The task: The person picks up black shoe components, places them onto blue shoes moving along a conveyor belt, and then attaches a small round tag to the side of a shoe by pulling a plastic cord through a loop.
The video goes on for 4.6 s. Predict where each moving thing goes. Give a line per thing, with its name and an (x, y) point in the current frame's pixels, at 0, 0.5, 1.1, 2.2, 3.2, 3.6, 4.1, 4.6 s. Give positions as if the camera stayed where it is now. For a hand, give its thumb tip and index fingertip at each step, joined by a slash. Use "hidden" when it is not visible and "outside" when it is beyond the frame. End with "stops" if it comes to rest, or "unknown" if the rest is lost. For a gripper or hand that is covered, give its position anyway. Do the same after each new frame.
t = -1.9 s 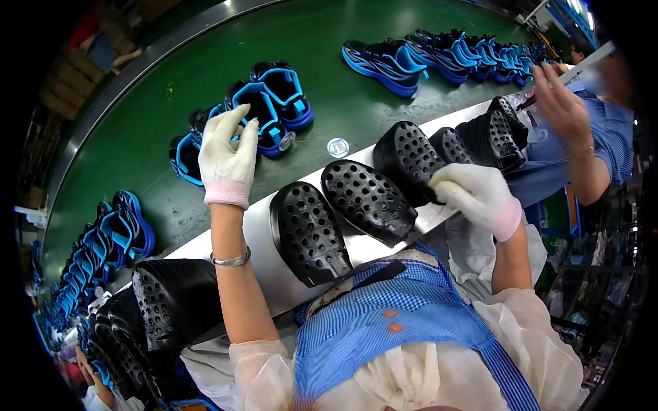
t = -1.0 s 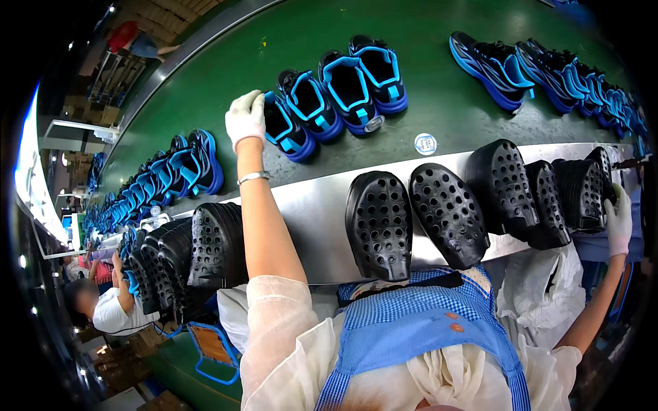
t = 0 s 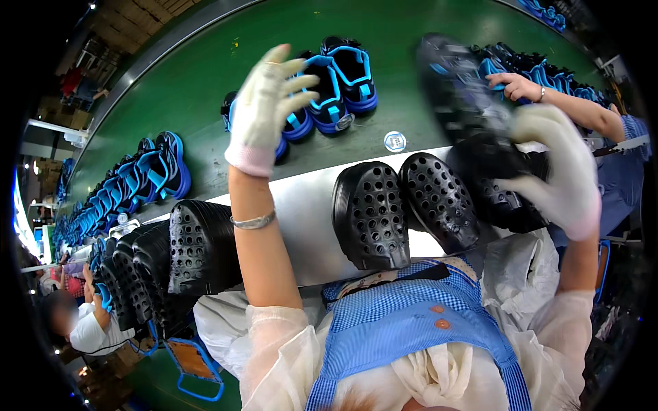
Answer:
black and blue sneaker: (295, 115) (295, 115) (268, 91) (305, 89) (292, 90) (309, 85) (374, 71) (374, 71)
black and blue sneaker: (324, 92) (324, 92) (324, 92) (324, 92) (324, 92) (354, 74) (464, 68) (452, 64)
black and blue sneaker: (352, 74) (352, 74) (352, 74) (352, 74) (352, 74) (379, 49) (502, 71) (493, 73)
black perforated shoe insert: (468, 103) (299, 118) (327, 80) hidden hidden hidden hidden hidden
left hand: (262, 62)/(283, 54) (276, 97)/(284, 94) (304, 109)/(293, 113) (300, 79)/(286, 78) (347, 119)/(335, 130) (347, 112)/(336, 113) (388, 132)/(386, 129) (385, 154)/(383, 151)
right hand: (511, 180)/(522, 135) (322, 127)/(338, 106) (353, 87)/(381, 80) (316, 98)/(317, 96) (315, 90)/(320, 88) (376, 108)/(379, 93) (492, 84)/(495, 76) (454, 91)/(460, 86)

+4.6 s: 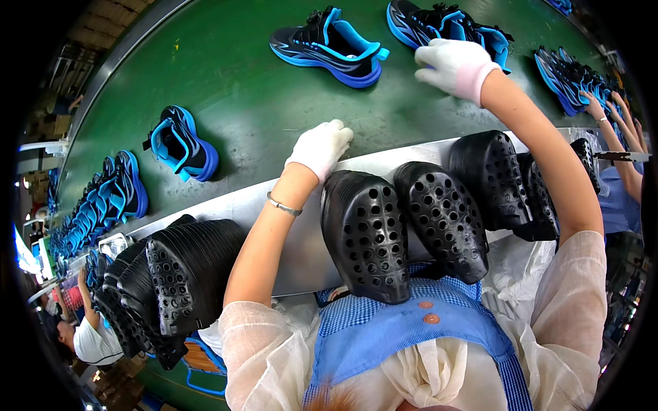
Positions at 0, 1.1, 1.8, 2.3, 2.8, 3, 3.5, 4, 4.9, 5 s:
small round tag with cord: hidden (313, 144) (317, 139) (318, 131) (318, 122) (316, 120) (321, 127) stops
left hand: (345, 146)/(344, 142) (306, 149)/(303, 147) (327, 151)/(323, 148) (332, 142)/(330, 141) (329, 142)/(325, 141) (325, 134)/(321, 135) (315, 124)/(313, 120) (304, 142)/(302, 139) (316, 147)/(304, 139) (317, 143)/(306, 136)
right hand: (423, 71)/(431, 64) (328, 131)/(332, 127) (332, 134)/(326, 128) (342, 123)/(341, 120) (345, 126)/(342, 122) (335, 121)/(333, 118) (327, 125)/(325, 125) (329, 117)/(327, 120) stops

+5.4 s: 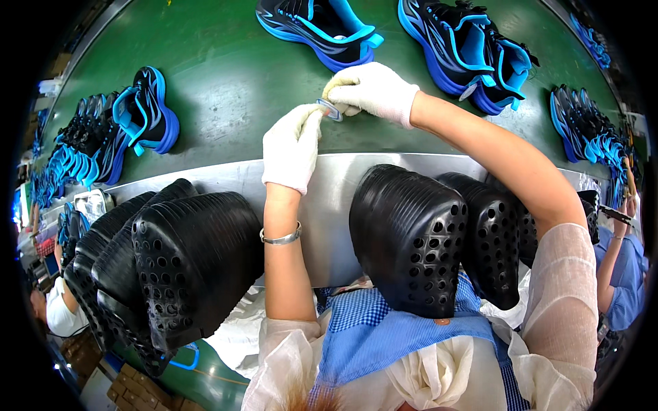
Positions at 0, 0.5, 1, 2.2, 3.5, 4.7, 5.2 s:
black and blue sneaker: (147, 111) (147, 111) (147, 111) (310, 27) (357, 45) stops
small round tag with cord: (329, 109) (365, 120) (411, 137) (489, 110) (523, 187) (471, 224) (435, 168)
left hand: (317, 117)/(323, 115) (341, 108)/(337, 121) (381, 69)/(370, 79) (341, 31)/(319, 27) (536, 145)/(535, 127) (487, 194)/(494, 181) (420, 140)/(425, 130)
right hand: (330, 96)/(326, 103) (378, 125)/(376, 123) (429, 118)/(417, 122) (512, 101)/(498, 104) (565, 153)/(537, 134) (525, 155)/(496, 144) (467, 112)/(455, 112)

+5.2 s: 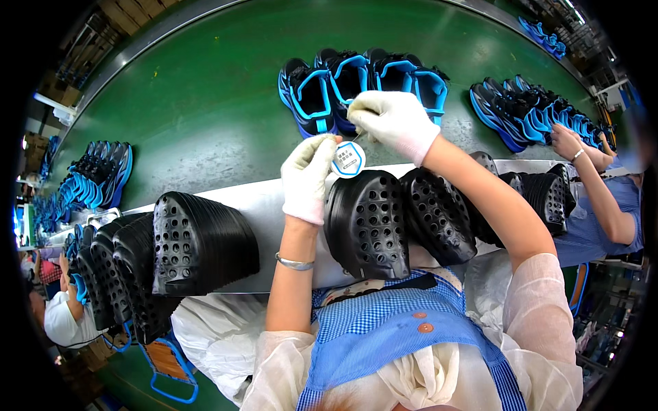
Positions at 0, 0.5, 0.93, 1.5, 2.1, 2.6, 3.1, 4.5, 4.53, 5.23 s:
small round tag with cord: (347, 159) (332, 151) (326, 149) (323, 148) (320, 148) (322, 148) (317, 149) (284, 146) (284, 146) (353, 149)
left hand: (332, 142)/(337, 137) (319, 141)/(317, 138) (316, 140)/(313, 135) (313, 138)/(310, 134) (310, 139)/(307, 134) (310, 141)/(306, 136) (307, 141)/(303, 135) (275, 152)/(275, 147) (276, 150)/(275, 146) (343, 138)/(341, 132)
right hand: (355, 115)/(354, 120) (349, 126)/(350, 126) (342, 120)/(343, 123) (338, 125)/(339, 126) (328, 125)/(331, 124) (331, 120)/(340, 122) (317, 124)/(325, 125) (279, 140)/(276, 136) (279, 139)/(275, 135) (354, 129)/(350, 129)

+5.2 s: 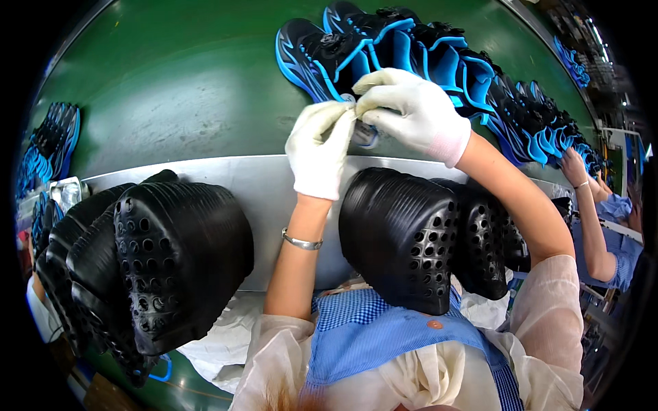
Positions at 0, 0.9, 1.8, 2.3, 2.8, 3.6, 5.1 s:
small round tag with cord: (363, 134) (363, 127) (348, 130) (342, 136) (340, 133) hidden hidden
left hand: (351, 116)/(350, 108) (346, 119)/(342, 111) (334, 121)/(327, 115) (334, 122)/(325, 119) (325, 119)/(316, 112) (292, 112)/(304, 95) (290, 111)/(286, 104)
right hand: (372, 111)/(365, 109) (367, 109)/(364, 105) (355, 108)/(354, 103) (355, 111)/(353, 107) (345, 99)/(338, 96) (330, 125)/(327, 127) (322, 108)/(324, 103)

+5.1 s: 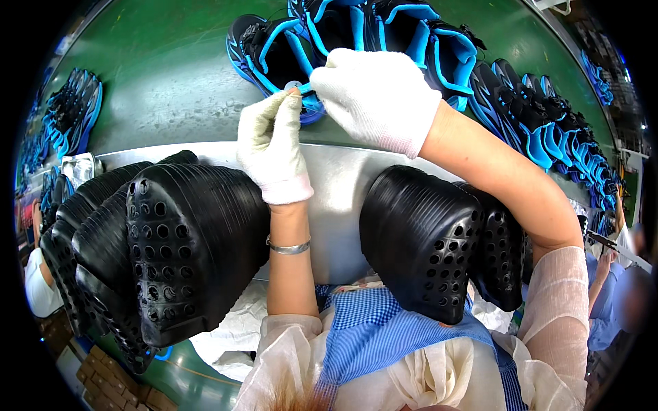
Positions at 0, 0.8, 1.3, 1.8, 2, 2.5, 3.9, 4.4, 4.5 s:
black and blue sneaker: (272, 60) (272, 60) (272, 60) (272, 60) (272, 60) (272, 60) (255, 80) (255, 88) (252, 89)
left hand: (294, 97)/(290, 91) (287, 97)/(293, 87) (307, 99)/(306, 92) (318, 100)/(315, 90) (313, 99)/(315, 89) (302, 97)/(306, 85) (325, 94)/(327, 84) (329, 83)/(330, 74) (327, 85)/(328, 75)
right hand: (326, 94)/(330, 91) (331, 100)/(333, 94) (340, 102)/(341, 91) (343, 105)/(346, 97) (338, 105)/(342, 99) (322, 94)/(329, 93) (350, 80)/(350, 86) (348, 88)/(351, 89) (351, 88)/(354, 89)

